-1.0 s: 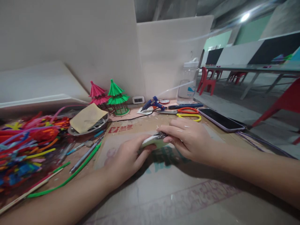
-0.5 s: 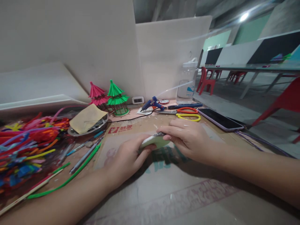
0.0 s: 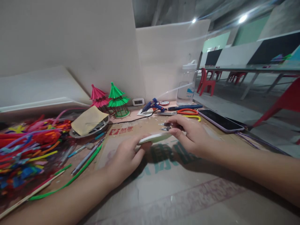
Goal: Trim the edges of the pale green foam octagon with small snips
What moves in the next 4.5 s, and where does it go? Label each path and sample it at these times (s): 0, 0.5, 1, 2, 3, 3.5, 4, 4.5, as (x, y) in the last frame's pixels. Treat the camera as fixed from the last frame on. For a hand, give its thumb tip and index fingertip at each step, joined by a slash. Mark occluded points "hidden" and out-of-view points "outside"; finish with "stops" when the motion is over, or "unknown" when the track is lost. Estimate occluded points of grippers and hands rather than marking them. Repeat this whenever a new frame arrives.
small pink metal snips: (169, 126) (167, 134) (167, 136) (167, 136) (168, 131) (174, 131) (168, 126) (166, 130)
left hand: (144, 146)/(149, 140) (141, 142)/(150, 135) (141, 143)/(152, 136) (142, 144)/(153, 137) (142, 142)/(151, 136) (150, 138)/(149, 133) (148, 141)/(149, 134) (149, 142)/(149, 136)
right hand: (169, 129)/(165, 125) (169, 137)/(166, 133) (169, 137)/(165, 136) (169, 137)/(166, 136) (170, 132)/(166, 130) (168, 133)/(165, 130) (170, 129)/(163, 124) (168, 131)/(163, 129)

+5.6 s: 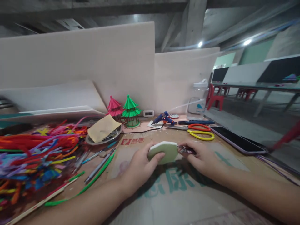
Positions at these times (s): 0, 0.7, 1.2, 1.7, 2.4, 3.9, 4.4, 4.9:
small pink metal snips: (186, 150) (187, 148) (184, 147) (179, 154) (182, 148) (178, 153) (181, 149) (190, 148)
left hand: (163, 152)/(163, 149) (161, 152)/(163, 148) (155, 154)/(163, 148) (156, 156)/(170, 149) (157, 153)/(166, 147) (156, 154)/(169, 149) (157, 153)/(167, 148) (163, 152)/(163, 152)
right hand: (182, 151)/(177, 151) (185, 149)/(178, 147) (184, 151)/(175, 143) (182, 156)/(173, 149) (183, 150)/(175, 144) (183, 156)/(172, 149) (184, 150)/(174, 144) (183, 148)/(181, 148)

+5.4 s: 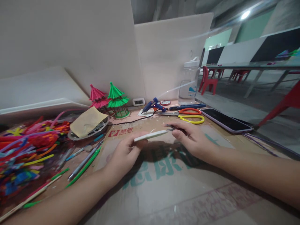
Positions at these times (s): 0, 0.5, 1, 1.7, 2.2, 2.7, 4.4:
pale green foam octagon: (150, 136) (151, 137) (151, 138) (151, 139) (151, 137) (153, 142) hidden
small pink metal snips: (172, 128) (170, 134) (170, 134) (168, 137) (170, 131) (167, 148) (151, 161)
left hand: (145, 141)/(150, 137) (142, 142)/(151, 136) (143, 142)/(150, 137) (140, 145)/(151, 138) (141, 142)/(150, 137) (140, 147)/(154, 139) unknown
right hand: (171, 132)/(164, 127) (170, 137)/(162, 132) (170, 137)/(162, 133) (169, 139)/(161, 135) (170, 134)/(164, 129) (165, 150)/(161, 143) (205, 177)/(189, 186)

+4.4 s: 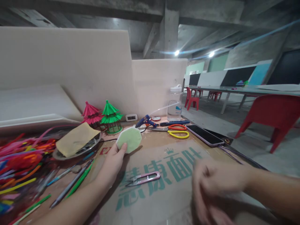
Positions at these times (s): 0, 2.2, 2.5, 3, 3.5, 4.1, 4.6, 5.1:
pale green foam octagon: hidden (129, 138) (130, 139) (131, 140) (131, 140) (129, 140) (117, 122) (129, 139)
small pink metal snips: (144, 179) (144, 179) (144, 179) (135, 175) stops
right hand: (190, 184)/(180, 198) (200, 156)/(186, 149) (191, 182)/(178, 159) (156, 206)/(142, 177) (179, 163)/(169, 154) (162, 188)/(151, 182) (102, 188)/(103, 198) outside

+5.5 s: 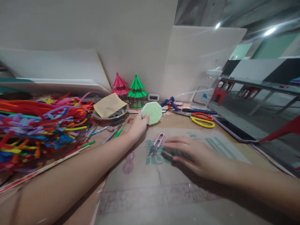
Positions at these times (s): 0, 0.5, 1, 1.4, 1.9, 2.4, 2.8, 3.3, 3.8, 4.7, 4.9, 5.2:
pale green foam octagon: (152, 113) (150, 103) (157, 110) (169, 125) (167, 127) (164, 129) (165, 130) (167, 125) (166, 125) stops
small pink metal snips: (157, 144) (147, 165) (136, 160) (191, 122) (188, 120) (179, 129) (179, 130) (184, 121) (181, 125) (180, 124) (180, 127) (178, 128)
left hand: (152, 114)/(152, 110) (148, 104)/(150, 102) (153, 111)/(155, 108) (168, 128)/(168, 123) (162, 130)/(164, 129) (160, 131)/(166, 128) (161, 130)/(166, 129) (162, 127)/(162, 126) (159, 127)/(164, 126) (159, 127)/(163, 125) (158, 129)/(164, 126) (158, 130)/(165, 127)
right hand: (173, 160)/(161, 148) (147, 159)/(139, 161) (138, 154)/(138, 164) (181, 121)/(182, 122) (189, 122)/(180, 115) (184, 131)/(176, 126) (183, 131)/(175, 127) (187, 122)/(180, 118) (185, 127)/(177, 123) (185, 126)/(177, 122) (184, 129)/(176, 125) (183, 130)/(175, 126)

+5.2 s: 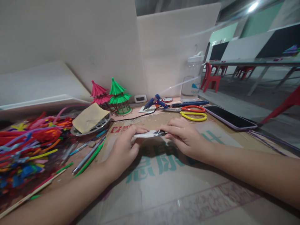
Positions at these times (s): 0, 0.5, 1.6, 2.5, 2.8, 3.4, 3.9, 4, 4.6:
small pink metal snips: (161, 133) (168, 121) (163, 129) (162, 131) (163, 131) (164, 128) (161, 134) stops
left hand: (139, 139)/(147, 134) (144, 131)/(143, 130) (141, 140)/(144, 135) (143, 142)/(144, 140) (144, 142)/(144, 140) (147, 138)/(147, 134) (145, 143)/(151, 136) stops
right hand: (166, 135)/(157, 131) (170, 124)/(162, 118) (168, 132)/(160, 126) (166, 135)/(158, 127) (167, 135)/(159, 128) (167, 131)/(160, 125) (166, 137)/(159, 133) (166, 136)/(159, 133) (167, 134)/(160, 132)

